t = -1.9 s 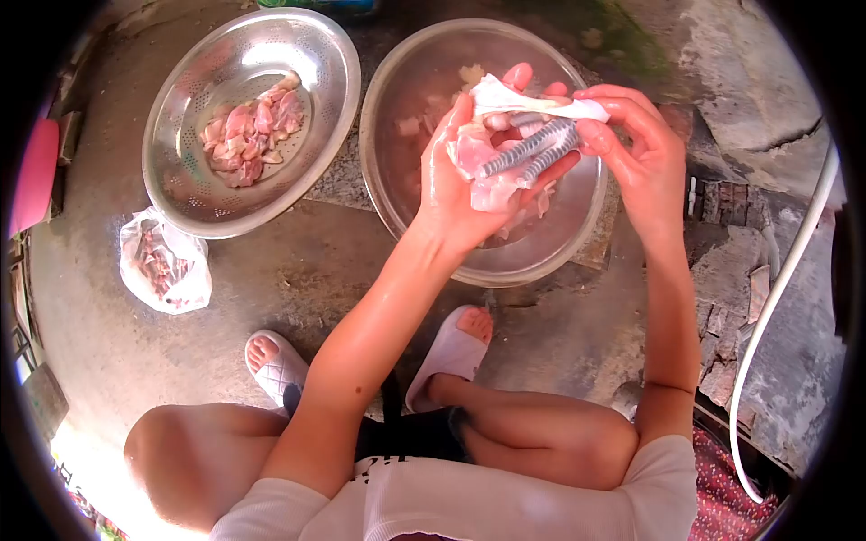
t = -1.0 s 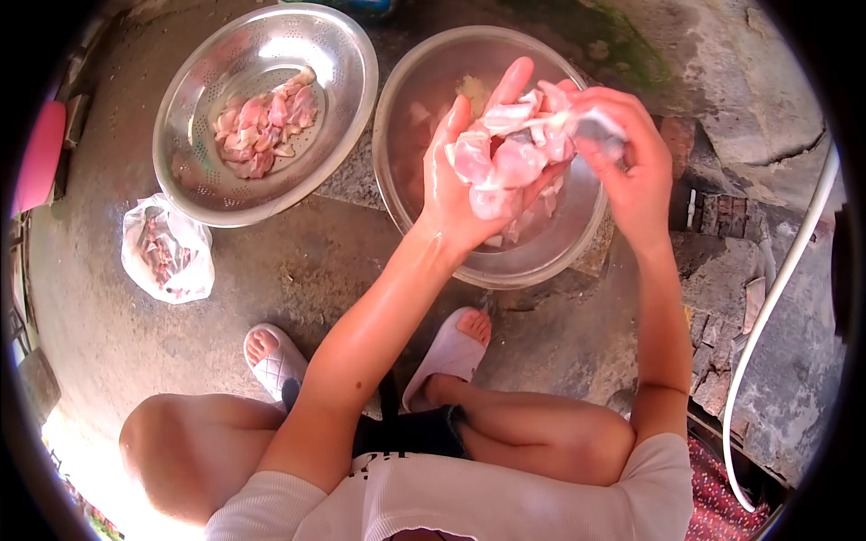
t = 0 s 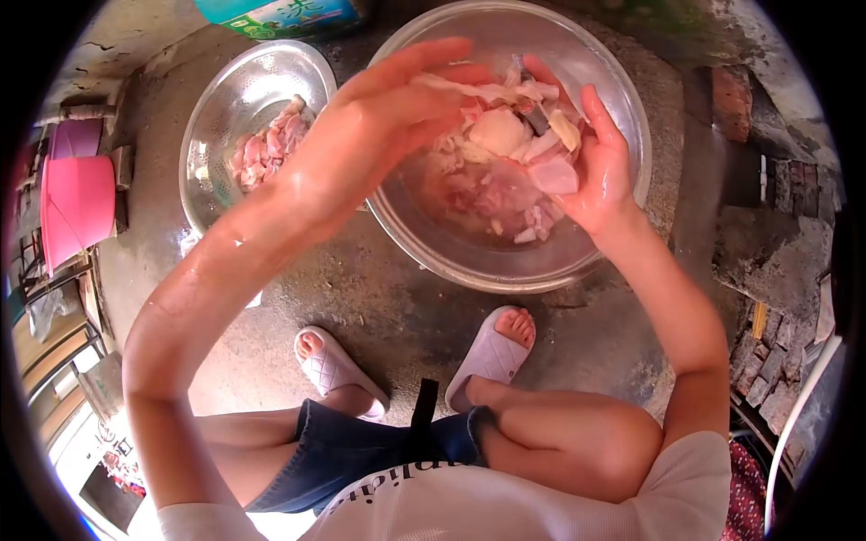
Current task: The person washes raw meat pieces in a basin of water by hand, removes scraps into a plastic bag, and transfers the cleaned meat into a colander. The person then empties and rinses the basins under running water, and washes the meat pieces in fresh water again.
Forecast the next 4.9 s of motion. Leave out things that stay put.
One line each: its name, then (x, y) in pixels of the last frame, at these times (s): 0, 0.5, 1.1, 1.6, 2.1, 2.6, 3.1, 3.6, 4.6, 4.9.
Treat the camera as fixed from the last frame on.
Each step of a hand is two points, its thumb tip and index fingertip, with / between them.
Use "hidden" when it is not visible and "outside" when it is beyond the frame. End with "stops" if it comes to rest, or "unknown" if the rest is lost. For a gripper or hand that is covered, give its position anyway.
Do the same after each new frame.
handful of raw chicken pieces with gray foot: (521, 133) (547, 147) (525, 135) (493, 133) (495, 146) (477, 135) (464, 161) (307, 140) (263, 136) (266, 131)
small pale meat scrap: hidden hidden hidden hidden hidden (488, 196) (266, 219) (115, 312) hidden hidden
left hand: (447, 69)/(473, 56) (536, 125)/(560, 85) (498, 81)/(517, 69) (406, 103)/(485, 91) (470, 135)/(490, 120) (455, 130)/(479, 114) (430, 156)/(424, 134) (249, 171)/(245, 131) (242, 127)/(236, 121) (250, 132)/(234, 121)
right hand: (589, 85)/(529, 65) (604, 104)/(546, 87) (566, 78)/(521, 72) (540, 146)/(534, 124) (538, 157)/(536, 145) (518, 208)/(510, 192) (264, 208)/(265, 201) (101, 300)/(108, 296) (86, 262)/(88, 250) (151, 291)/(151, 286)

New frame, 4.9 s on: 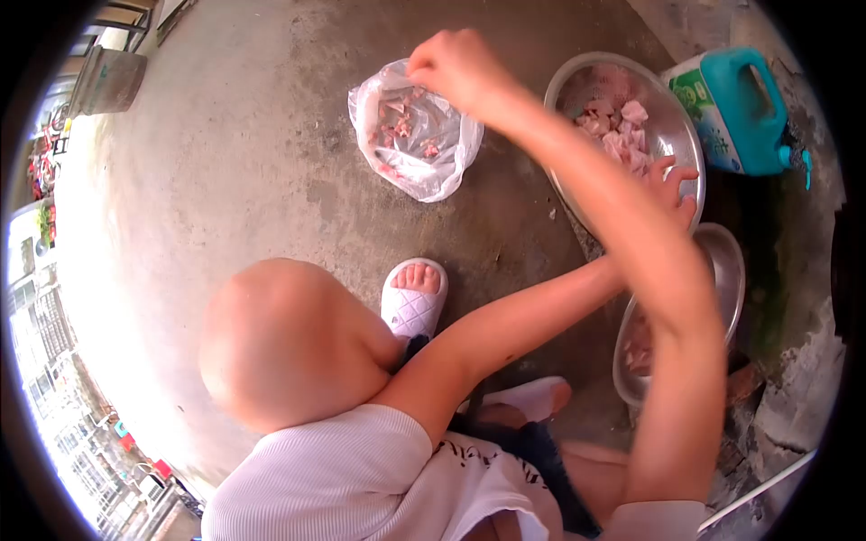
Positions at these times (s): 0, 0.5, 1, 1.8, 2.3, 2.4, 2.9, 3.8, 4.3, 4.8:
handful of pink raw meat chunks: hidden hidden (676, 352) (696, 347) (712, 362) (712, 362) (701, 351) (708, 379) (716, 392) (710, 393)
left hand: (689, 201)/(687, 174) (715, 289)/(726, 278) (689, 326)/(700, 315) (699, 332)/(695, 328) (717, 323)/(712, 336) (714, 320)/(710, 334) (705, 319)/(710, 338) (732, 374)/(744, 341) (721, 318)/(728, 314) (740, 361)/(744, 331)
right hand: (420, 79)/(419, 72) (556, 125)/(555, 115) (728, 286)/(722, 283) (696, 356)/(701, 337) (712, 380)/(722, 356) (715, 385)/(726, 360) (717, 378)/(727, 362) (716, 377)/(718, 351) (721, 386)/(726, 360) (719, 386)/(719, 356)

